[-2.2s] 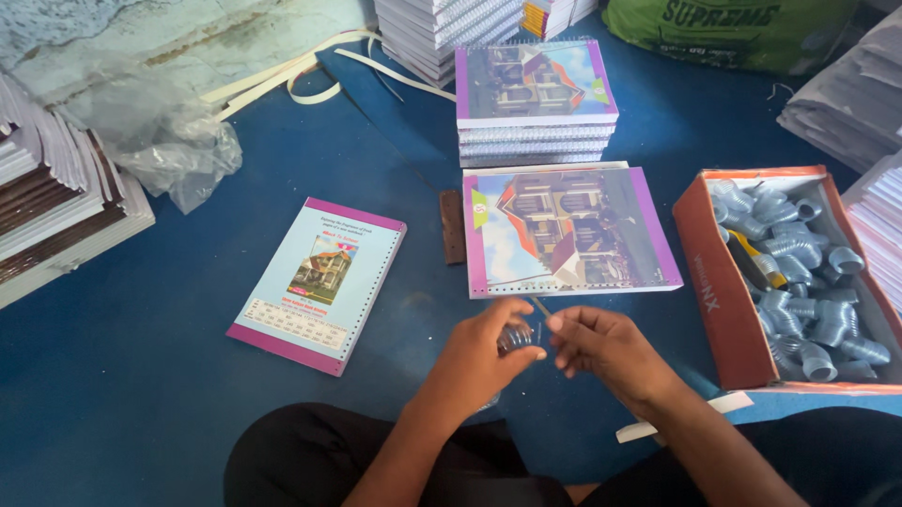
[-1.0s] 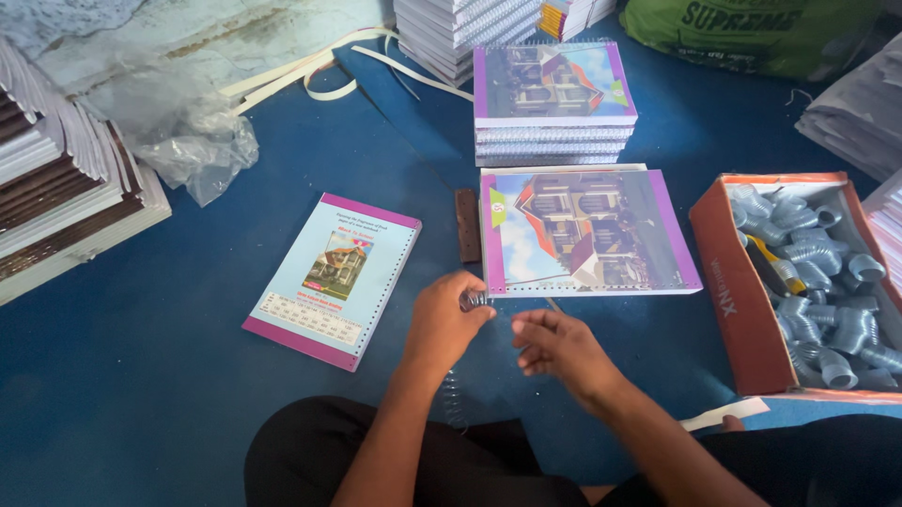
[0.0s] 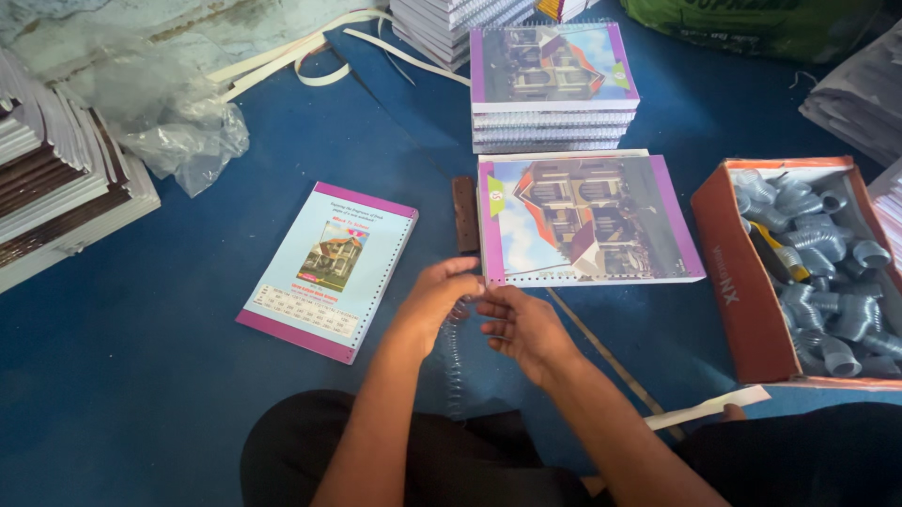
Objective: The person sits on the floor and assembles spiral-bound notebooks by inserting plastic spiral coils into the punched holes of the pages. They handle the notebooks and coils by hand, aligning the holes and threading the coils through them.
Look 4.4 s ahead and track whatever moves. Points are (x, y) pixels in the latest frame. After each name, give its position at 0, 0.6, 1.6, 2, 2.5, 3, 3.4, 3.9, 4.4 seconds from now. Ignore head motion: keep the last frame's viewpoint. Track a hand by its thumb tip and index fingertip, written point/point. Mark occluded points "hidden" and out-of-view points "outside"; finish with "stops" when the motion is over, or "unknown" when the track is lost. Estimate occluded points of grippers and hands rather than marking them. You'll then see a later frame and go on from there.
clear plastic spiral coil: (454, 345) (455, 343) (439, 344) (432, 342) (455, 306) (468, 301) (466, 304) (464, 306) (445, 325)
left hand: (478, 282)/(478, 262) (471, 267)/(480, 273) (479, 273)/(473, 279) (474, 292)/(470, 268) (464, 266)/(473, 274) (490, 273)/(487, 281) (487, 275)/(488, 288) (487, 270)/(488, 287) (485, 278)/(481, 266)
right hand: (497, 287)/(482, 300) (493, 285)/(472, 301) (491, 296)/(493, 281) (500, 280)/(490, 292) stops

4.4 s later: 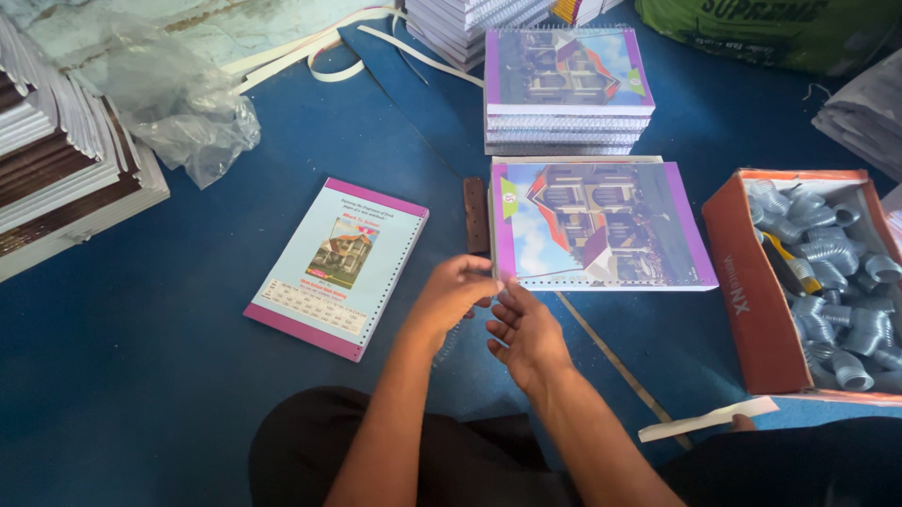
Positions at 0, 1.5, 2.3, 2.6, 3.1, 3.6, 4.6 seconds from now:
clear plastic spiral coil: (457, 327) (486, 298) (488, 294) (488, 290) (490, 295) (494, 294) (485, 298)
left hand: (500, 282)/(494, 269) (490, 282)/(484, 264) (495, 283)/(492, 290) (495, 301)/(495, 281) (499, 281)/(488, 273) (502, 296)/(488, 262) (484, 276)/(484, 276)

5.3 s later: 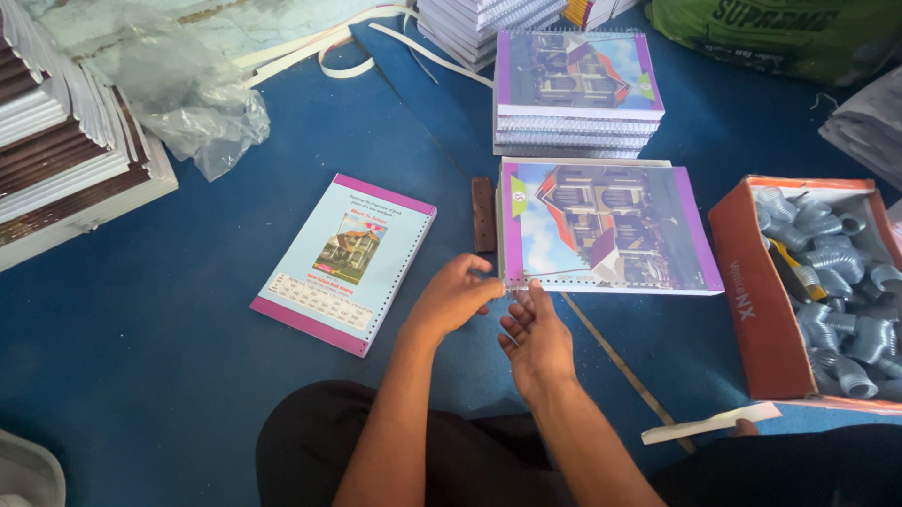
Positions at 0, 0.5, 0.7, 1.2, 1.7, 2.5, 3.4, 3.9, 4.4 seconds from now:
right hand: (539, 283)/(517, 297) (538, 278)/(512, 300) (538, 275)/(519, 289) (534, 274)/(522, 286) (527, 275)/(521, 282) (543, 282)/(523, 289) (541, 280)/(522, 279) stops

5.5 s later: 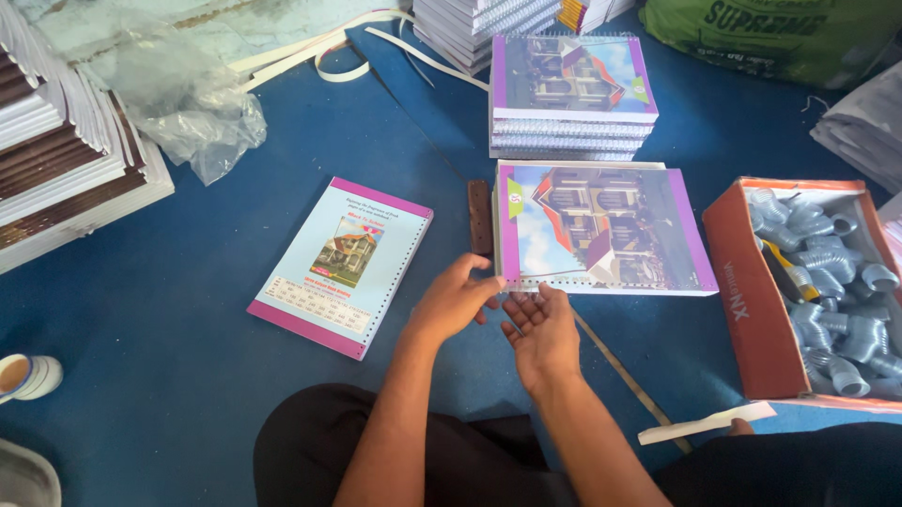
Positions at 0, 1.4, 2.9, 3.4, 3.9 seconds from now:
clear plastic spiral coil: (502, 289) (494, 291) (482, 293) stops
left hand: (502, 283)/(488, 267) (513, 291)/(492, 260) (497, 300)/(492, 257) stops

